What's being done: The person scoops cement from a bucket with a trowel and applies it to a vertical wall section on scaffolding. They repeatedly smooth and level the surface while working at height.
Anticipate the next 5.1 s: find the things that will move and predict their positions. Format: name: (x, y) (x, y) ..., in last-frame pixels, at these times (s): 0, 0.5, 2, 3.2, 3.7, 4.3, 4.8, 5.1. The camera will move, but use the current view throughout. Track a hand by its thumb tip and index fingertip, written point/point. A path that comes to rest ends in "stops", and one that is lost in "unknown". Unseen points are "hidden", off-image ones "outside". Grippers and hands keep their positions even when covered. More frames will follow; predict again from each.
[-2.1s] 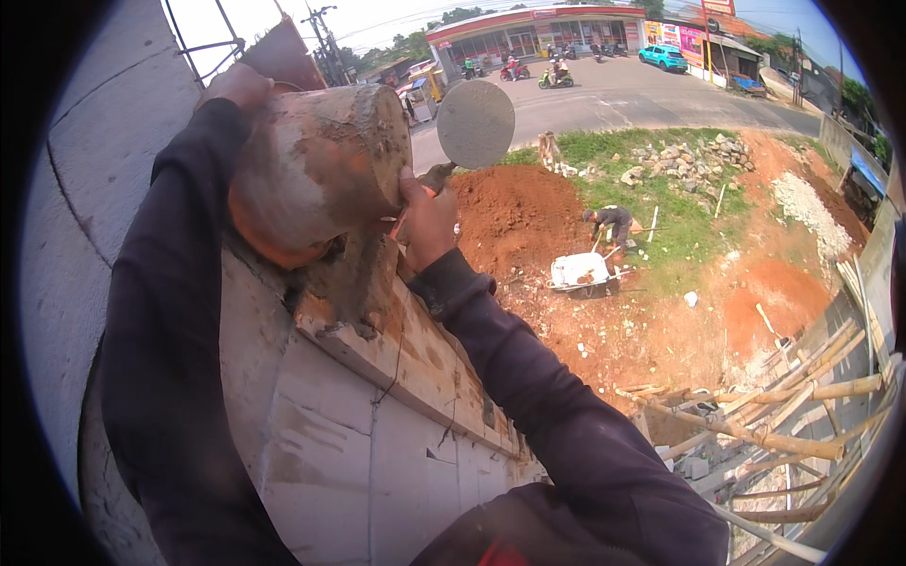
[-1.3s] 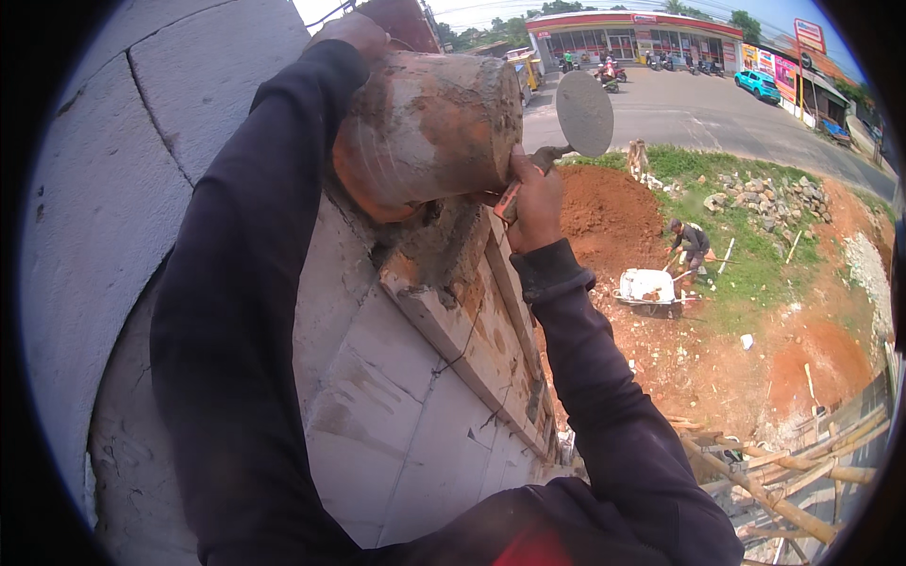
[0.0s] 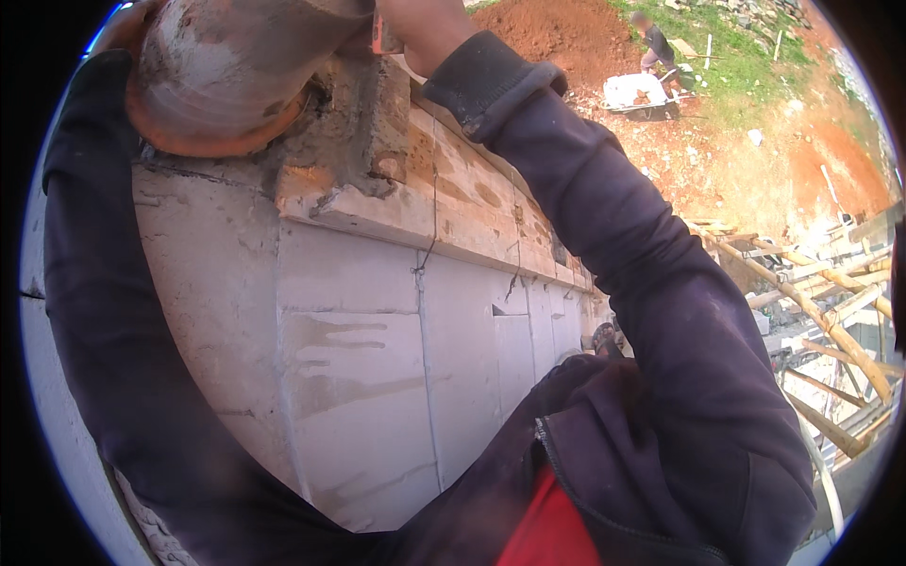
orange cement-stained bucket: (241, 68) (238, 72) (254, 43) (260, 32) (265, 22) (498, 81) (669, 217) (680, 228)
round-bladed trowel with orange handle: (379, 31) (381, 28) outside outside outside (651, 103) (778, 233) (792, 256)
left hand: outside/(158, 16) outside/(155, 13) (153, 6)/(158, 3) outside/(169, 3) outside outside (657, 88)/(625, 128) (637, 121)/(621, 143)
right hand: outside outside outside outside outside (606, 124)/(589, 116) (754, 222)/(739, 215) (760, 246)/(748, 233)

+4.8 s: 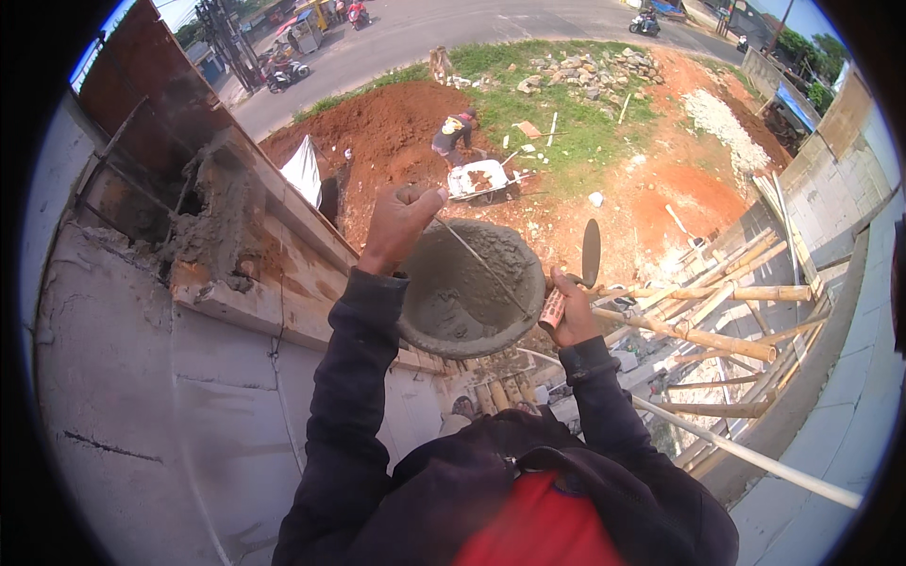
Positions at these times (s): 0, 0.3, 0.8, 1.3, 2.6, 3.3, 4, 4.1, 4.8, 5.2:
orange cement-stained bucket: (467, 287) (480, 294) (495, 268) (458, 267) (466, 261) (477, 259) (473, 252) (472, 245) (432, 230) (457, 274)
round-bladed trowel with orange handle: (580, 276) (597, 289) (608, 262) (601, 256) (568, 247) (559, 243) (494, 234) (493, 233) (472, 212) (466, 297)
left hand: (440, 190)/(417, 225) (433, 216)/(421, 236) (456, 319)/(492, 307) (459, 324)/(456, 308) (458, 327)/(448, 304) (474, 320)/(451, 295) (458, 320)/(435, 301) (458, 319)/(435, 299) (439, 303)/(413, 283) (440, 329)/(422, 307)
right hand: (556, 273)/(541, 272) (562, 291)/(551, 284) (552, 282)/(555, 277) (573, 285)/(573, 293) (552, 274)/(552, 284) (558, 287)/(571, 284) (493, 267)/(508, 269) (494, 268)/(509, 270) (484, 232)/(492, 224) (481, 289)/(487, 312)

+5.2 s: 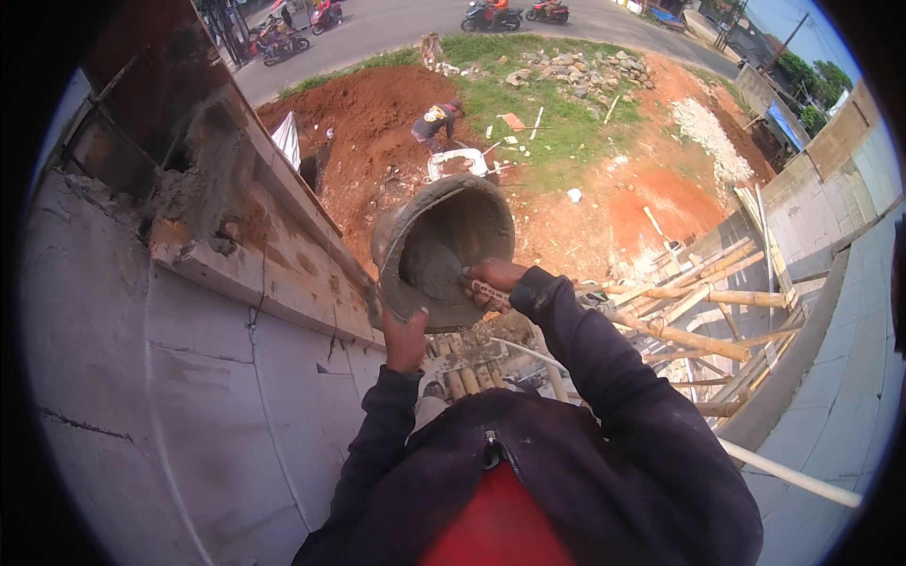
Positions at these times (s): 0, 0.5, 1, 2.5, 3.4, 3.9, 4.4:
orange cement-stained bucket: (443, 252) (379, 243) (381, 233) (398, 272) (403, 274) (401, 274) (412, 278)
round-bladed trowel with orange handle: (450, 276) (385, 223) (158, 101) (174, 80) (187, 132) (185, 96) (145, 156)
left hand: (423, 306)/(404, 283) (379, 292)/(369, 275) (376, 291)/(370, 273) (391, 317)/(387, 307) (398, 320)/(394, 310) (394, 316)/(390, 310) (402, 319)/(398, 311)
right hand: (465, 268)/(471, 292) (416, 212)/(425, 235) (181, 101)/(194, 98) (205, 69)/(213, 70) (254, 110)/(237, 94) (248, 67)/(245, 67) (157, 107)/(165, 113)

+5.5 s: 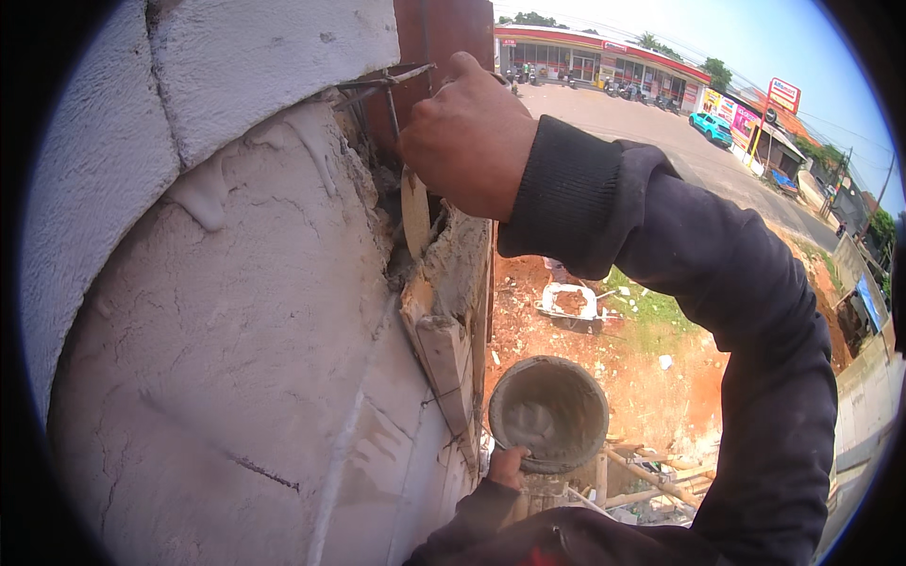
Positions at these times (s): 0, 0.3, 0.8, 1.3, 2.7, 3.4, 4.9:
orange cement-stained bucket: (548, 415) (545, 412) (536, 440) (527, 438) (525, 426) (575, 398) (616, 377)
round-bladed trowel with orange handle: (415, 205) (478, 190) (425, 247) (432, 241) (458, 151) (604, 383) (613, 406)
left hand: (527, 449)/(523, 436) (525, 449)/(522, 439) (517, 455)/(515, 449) (508, 465)/(505, 461) (502, 461)/(498, 454) (539, 444)/(532, 417) (580, 425)/(572, 393)
right hand: (452, 158)/(458, 168) (564, 222)/(552, 209) (488, 302)/(483, 290) (503, 297)/(498, 283) (489, 204)/(491, 196) (599, 414)/(606, 402) (632, 397)/(626, 414)

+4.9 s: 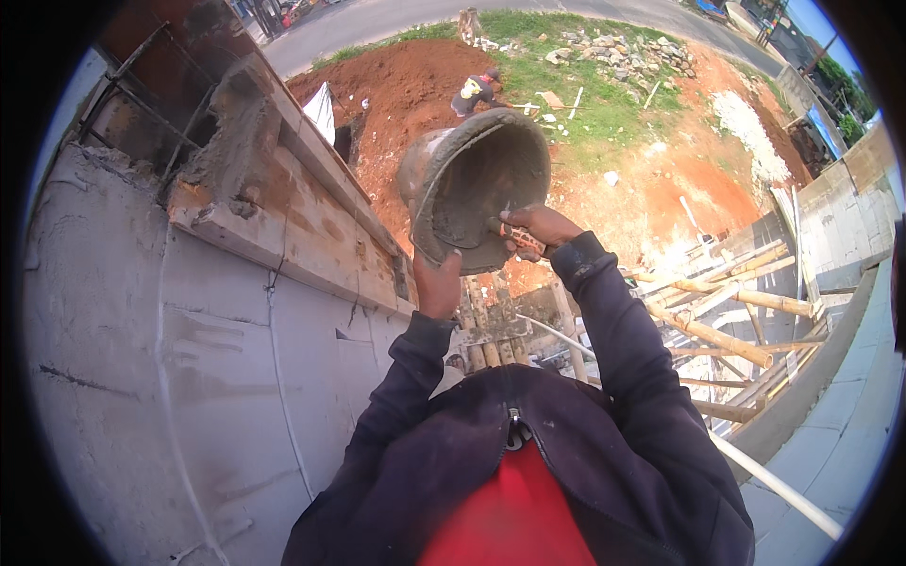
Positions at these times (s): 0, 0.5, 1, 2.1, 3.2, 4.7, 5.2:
orange cement-stained bucket: (477, 191) (459, 233) (459, 242) (423, 138) (437, 214) (509, 280) (584, 213)
round-bladed trowel with orange handle: (484, 224) (316, 34) (201, 57) (447, 126) (401, 63) (598, 400) (560, 447)
left hand: (453, 255)/(432, 223) (437, 278)/(429, 264) (433, 289)/(425, 274) (395, 214)/(378, 193) (402, 254)/(400, 240) (498, 272)/(499, 276) (446, 303)/(438, 297)
right hand: (504, 209)/(505, 228) (373, 25)/(377, 38) (234, 94)/(245, 67) (475, 151)/(468, 144) (455, 82)/(449, 94) (571, 425)/(572, 430) (535, 457)/(540, 467)

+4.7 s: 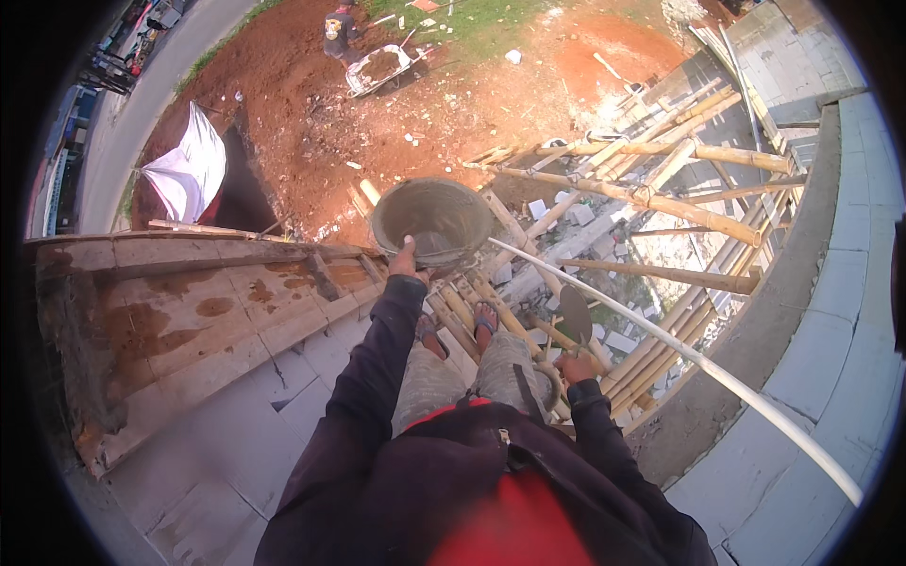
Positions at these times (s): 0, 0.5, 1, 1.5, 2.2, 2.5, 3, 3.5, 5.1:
orange cement-stained bucket: (430, 226) (484, 122) (484, 122) (484, 122) (484, 122) (484, 122) (484, 122) (484, 122) hidden
round-bladed trowel with orange handle: (576, 323) (556, 371) (553, 388) (542, 376) (552, 382) (556, 354) (524, 294) (572, 190) hidden
gray cement-stained bucket: (545, 388) (545, 388) (545, 388) (534, 382) (533, 386) (540, 361) (503, 305) (455, 297) hidden
left hand: (407, 237)/(412, 237) (368, 298)/(359, 292) (324, 413)/(313, 391) (313, 415)/(306, 395) (343, 413)/(339, 407) (346, 405)/(343, 401) (446, 348)/(442, 334) (481, 300)/(470, 300) unknown
right hand: (556, 360)/(560, 362) (534, 393)/(545, 398) (528, 398)/(532, 406) (526, 399)/(535, 400) (544, 405)/(547, 404) (546, 380)/(551, 378) (513, 326)/(519, 320) (544, 271)/(541, 254) (57, 231)/(54, 246)

